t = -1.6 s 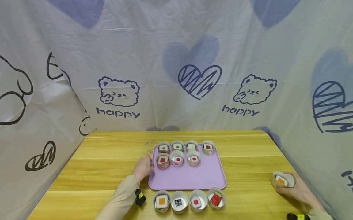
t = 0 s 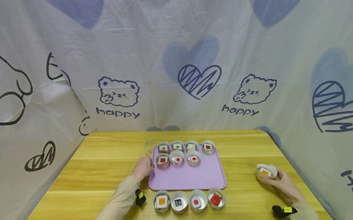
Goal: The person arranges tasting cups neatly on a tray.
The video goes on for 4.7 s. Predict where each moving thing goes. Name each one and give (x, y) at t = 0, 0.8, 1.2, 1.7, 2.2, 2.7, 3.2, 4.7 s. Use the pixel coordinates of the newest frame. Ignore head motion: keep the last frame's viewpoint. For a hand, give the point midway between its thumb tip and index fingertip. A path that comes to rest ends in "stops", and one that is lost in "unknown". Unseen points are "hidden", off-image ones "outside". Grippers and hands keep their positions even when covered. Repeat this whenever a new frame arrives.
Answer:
tasting cup with orange-topped sample: (266, 172) (247, 164) (240, 161) (234, 160) (226, 159) (222, 157) (217, 158) (212, 160)
right hand: (255, 169) (238, 160) (231, 160) (225, 158) (218, 159) (214, 156) (210, 157) (207, 157)

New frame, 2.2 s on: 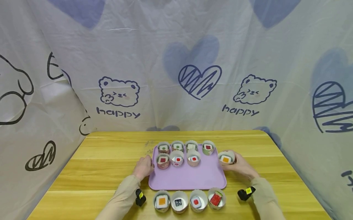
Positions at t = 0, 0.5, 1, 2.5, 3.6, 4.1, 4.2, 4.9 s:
tasting cup with orange-topped sample: (226, 159) (222, 157) (217, 158) (212, 160) stops
right hand: (218, 159) (214, 156) (210, 157) (207, 157) (216, 157) stops

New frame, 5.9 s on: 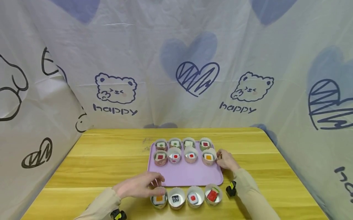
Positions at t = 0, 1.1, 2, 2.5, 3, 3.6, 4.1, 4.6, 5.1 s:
tasting cup with orange-topped sample: (159, 198) (159, 198) (159, 191) (159, 181) (159, 174) (160, 170) stops
left hand: (164, 184) (163, 196) (161, 189) (160, 178) (162, 171) (163, 168) stops

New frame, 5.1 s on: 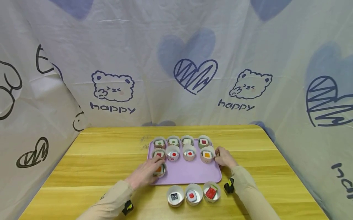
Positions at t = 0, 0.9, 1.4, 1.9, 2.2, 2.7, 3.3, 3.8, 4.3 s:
left hand: (162, 166) (162, 165) (162, 165) (164, 164) (160, 155) (147, 148) (149, 153) stops

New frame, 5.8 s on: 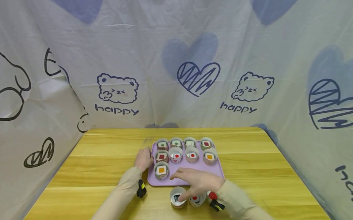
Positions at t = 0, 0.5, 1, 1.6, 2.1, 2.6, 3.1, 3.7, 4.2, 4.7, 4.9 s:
tasting cup with black-topped sample: (179, 197) (179, 197) (178, 199) (177, 199) (177, 196) (177, 191) (177, 182) (179, 169) (178, 163) stops
right hand: (173, 184) (171, 195) (174, 200) (174, 200) (175, 197) (173, 192) (173, 183) (174, 170) (174, 165) stops

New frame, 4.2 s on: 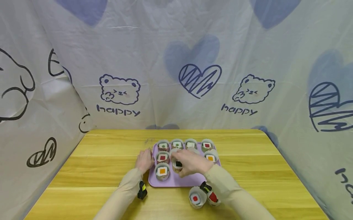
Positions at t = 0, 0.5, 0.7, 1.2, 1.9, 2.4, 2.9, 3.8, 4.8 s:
tasting cup with black-topped sample: (179, 164) (179, 163) (179, 165) (179, 168) (179, 170) stops
right hand: (175, 166) (175, 164) (176, 165) (176, 168) (175, 169) (175, 169) (175, 169) (177, 165) (184, 175)

